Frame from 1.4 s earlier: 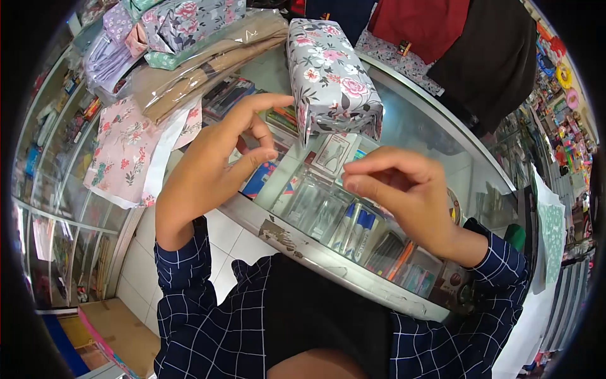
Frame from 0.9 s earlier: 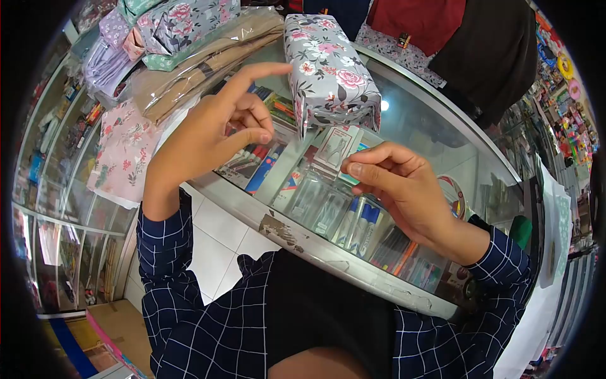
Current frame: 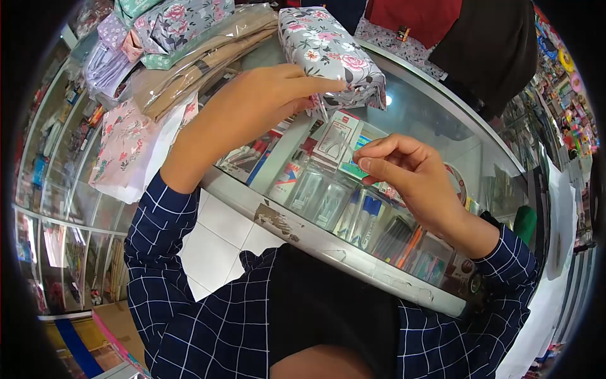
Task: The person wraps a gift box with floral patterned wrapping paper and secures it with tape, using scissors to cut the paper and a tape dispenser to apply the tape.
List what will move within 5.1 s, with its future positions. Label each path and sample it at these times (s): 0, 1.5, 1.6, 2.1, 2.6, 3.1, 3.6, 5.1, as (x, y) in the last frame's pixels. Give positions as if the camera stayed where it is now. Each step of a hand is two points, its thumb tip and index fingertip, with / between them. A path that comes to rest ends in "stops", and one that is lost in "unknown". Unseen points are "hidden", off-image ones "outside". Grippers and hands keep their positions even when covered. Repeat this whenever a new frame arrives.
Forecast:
small piece of clear tape: (354, 159) (399, 112) (395, 107) (388, 91) (384, 81) hidden hidden hidden
left hand: (302, 106)/(340, 89) (391, 86)/(380, 77) (388, 85)/(380, 80) (380, 83)/(377, 80) (379, 76)/(384, 73) (348, 85)/(373, 40) (325, 93)/(341, 60) (329, 100)/(313, 40)
right hand: (365, 166)/(361, 160) (409, 109)/(405, 107) (404, 104)/(400, 103) (396, 91)/(391, 90) (378, 79)/(374, 75) (368, 87)/(360, 29) (344, 94)/(345, 66) (342, 92)/(336, 43)

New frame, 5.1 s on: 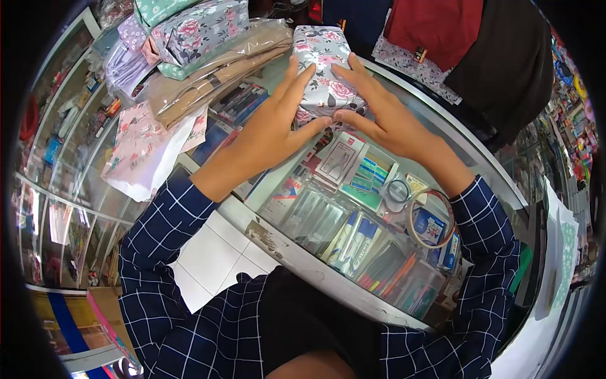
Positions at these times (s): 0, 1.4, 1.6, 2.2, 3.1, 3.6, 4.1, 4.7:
gift box wrapped in grey floral paper: (325, 76) (322, 72) (323, 71) (308, 96) (309, 108) stops
left hand: (326, 124)/(315, 65) (317, 128)/(327, 80) (317, 123)/(328, 82) (285, 147)/(306, 108) (309, 164)/(314, 122) (305, 166)/(316, 123) (306, 167)/(317, 123) (305, 171)/(313, 128)
right hand: (340, 118)/(337, 69) (343, 123)/(331, 83) (337, 117)/(331, 85) (327, 143)/(316, 115) (324, 160)/(315, 129) (332, 160)/(322, 126) (331, 160)/(322, 123) (334, 162)/(321, 128)

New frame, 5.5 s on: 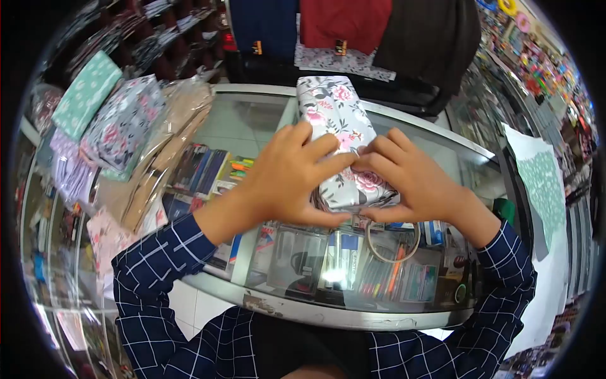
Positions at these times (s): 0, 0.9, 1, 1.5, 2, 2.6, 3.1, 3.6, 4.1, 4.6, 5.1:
gift box wrapped in grey floral paper: (341, 142) (390, 151) (391, 150) (408, 150) (429, 159) (463, 191) (474, 199) (474, 199) (474, 199) (471, 200) (469, 189)
left hand: (336, 215)/(348, 160) (369, 219)/(397, 186) (371, 219)/(397, 188) (378, 217)/(411, 198) (397, 222)/(427, 209) (425, 242)/(453, 233) (441, 254)/(480, 211) (438, 250)/(477, 216) (433, 241)/(467, 219) (422, 241)/(470, 221) (447, 210)/(452, 142)
right hand: (368, 212)/(357, 165) (385, 221)/(399, 181) (387, 222)/(400, 181) (402, 224)/(408, 183) (421, 226)/(432, 196) (453, 256)/(466, 230) (449, 268)/(472, 231) (445, 266)/(470, 220) (443, 266)/(466, 222) (440, 266)/(463, 223) (458, 265)/(504, 218)

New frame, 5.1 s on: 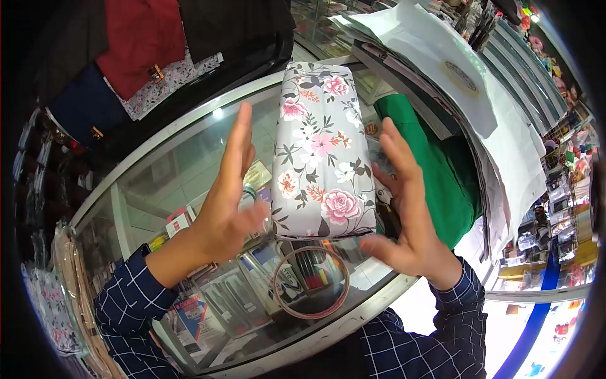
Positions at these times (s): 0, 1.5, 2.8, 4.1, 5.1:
gift box wrapped in grey floral paper: (322, 147) (322, 147) (322, 147) (294, 148) (285, 142)
left hand: (275, 202)/(247, 104) (281, 183)/(294, 140) (224, 60)/(237, 60) (272, 163)/(297, 90) (261, 138)/(283, 108)
right hand: (355, 237)/(383, 136) (306, 42)/(297, 60) (334, 53)/(342, 43) (310, 118)/(287, 86) (303, 234)/(285, 205)

